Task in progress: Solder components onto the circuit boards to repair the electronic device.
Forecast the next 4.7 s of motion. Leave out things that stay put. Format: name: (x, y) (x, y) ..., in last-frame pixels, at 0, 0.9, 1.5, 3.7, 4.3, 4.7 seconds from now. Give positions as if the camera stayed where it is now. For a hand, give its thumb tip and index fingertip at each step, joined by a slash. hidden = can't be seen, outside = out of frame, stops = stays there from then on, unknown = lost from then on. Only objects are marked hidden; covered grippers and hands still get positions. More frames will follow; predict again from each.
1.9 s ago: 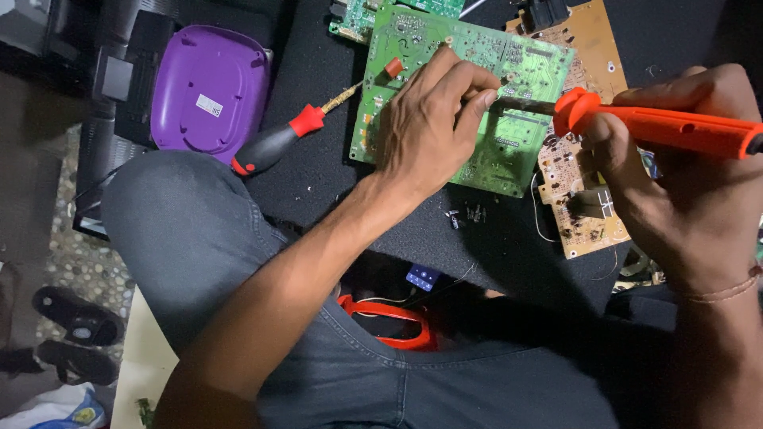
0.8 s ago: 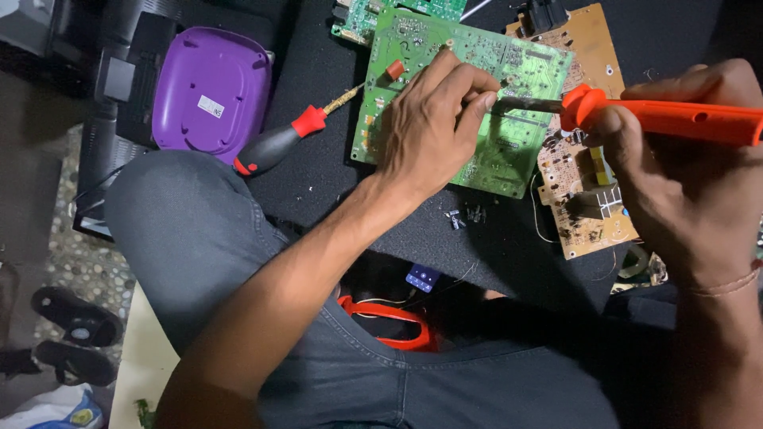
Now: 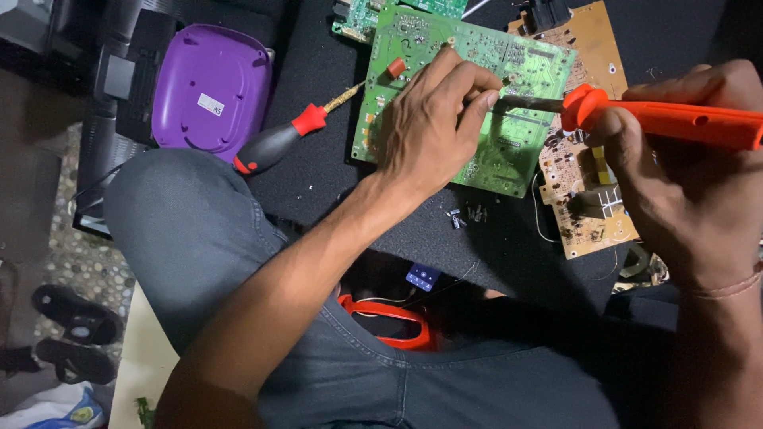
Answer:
right hand: (611, 107)/(662, 100) (644, 117)/(682, 101) (622, 120)/(661, 101) (607, 123)/(650, 99) (605, 115)/(656, 99) (616, 121)/(665, 93)

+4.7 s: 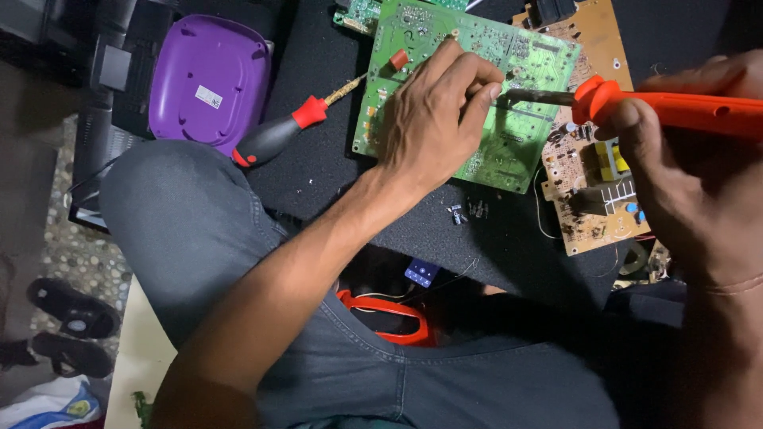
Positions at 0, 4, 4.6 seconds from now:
right hand: (621, 116)/(671, 88) (725, 90)/(711, 72) (612, 111)/(667, 92)

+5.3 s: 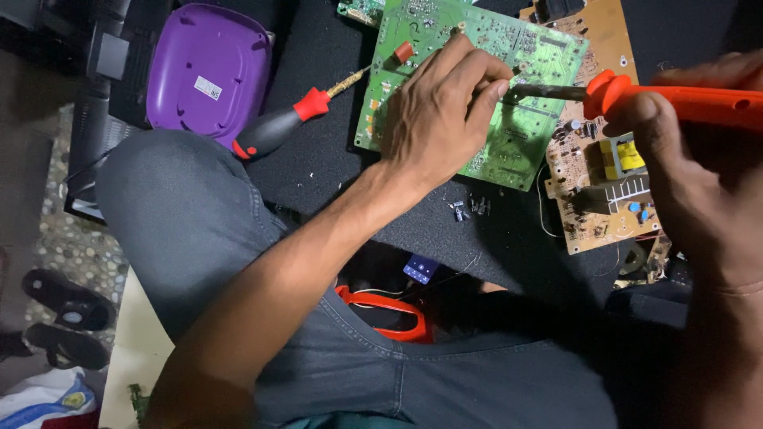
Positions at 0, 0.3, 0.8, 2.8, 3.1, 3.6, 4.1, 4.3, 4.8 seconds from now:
orange soldering iron: (647, 100) (638, 102) (656, 101) (674, 98) (730, 87) hidden hidden hidden outside
left hand: (498, 84)/(498, 82) (498, 84)/(497, 82) (499, 83)/(499, 82) (485, 74)/(500, 63) (491, 72)/(504, 61) (500, 81)/(503, 68) (509, 83)/(505, 77) stops
right hand: (629, 98)/(669, 77) (672, 108)/(674, 78) (626, 117)/(664, 83) (671, 114)/(686, 82) (758, 96)/(721, 92) unknown

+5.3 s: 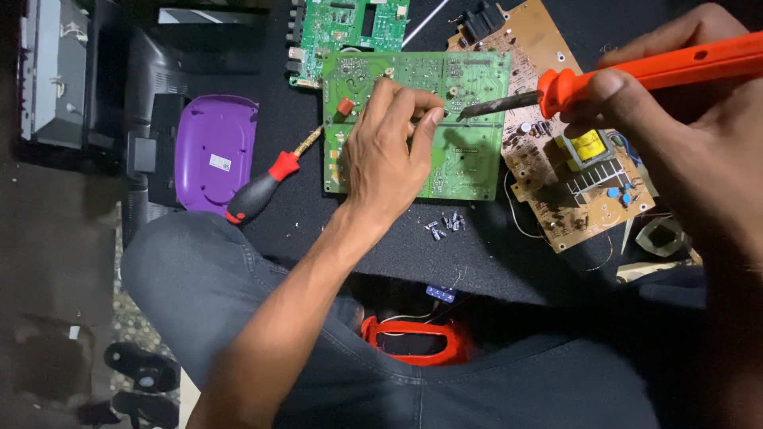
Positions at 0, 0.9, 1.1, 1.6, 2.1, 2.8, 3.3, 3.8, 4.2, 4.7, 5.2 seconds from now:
orange soldering iron: (602, 82) (567, 90) (561, 93) (552, 104) (546, 111) (538, 117) (587, 89) (544, 112) (547, 108) (622, 84) (657, 86)
right hand: (582, 72)/(612, 69) (546, 87)/(583, 73) (543, 93)/(583, 76) (533, 109)/(574, 85) (524, 112)/(561, 99) (512, 118)/(553, 104) (570, 97)/(587, 76) (523, 116)/(562, 95) (528, 108)/(571, 91) (618, 96)/(605, 105) (671, 95)/(629, 114)

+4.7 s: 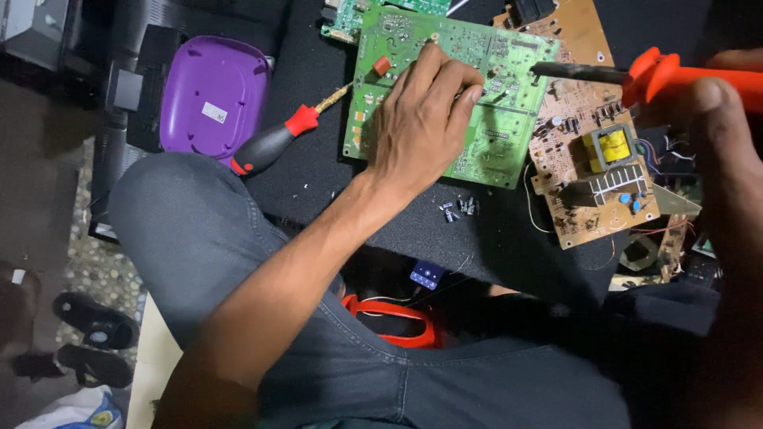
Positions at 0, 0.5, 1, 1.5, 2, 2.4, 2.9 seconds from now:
orange soldering iron: (694, 83) (719, 92) (733, 99) (737, 108) (728, 118) (718, 115) (684, 88)
left hand: (472, 90)/(472, 87) (476, 93)/(473, 85) (476, 91)/(473, 84) (478, 91)/(472, 85) (478, 90)/(476, 83) (478, 89)/(483, 77) (494, 90)/(484, 78)
right hand: (698, 92)/(661, 105) (745, 99)/(674, 120) (762, 105)/(676, 131) outside/(670, 156) (741, 128)/(708, 121) (728, 122)/(713, 101) (689, 94)/(698, 71)

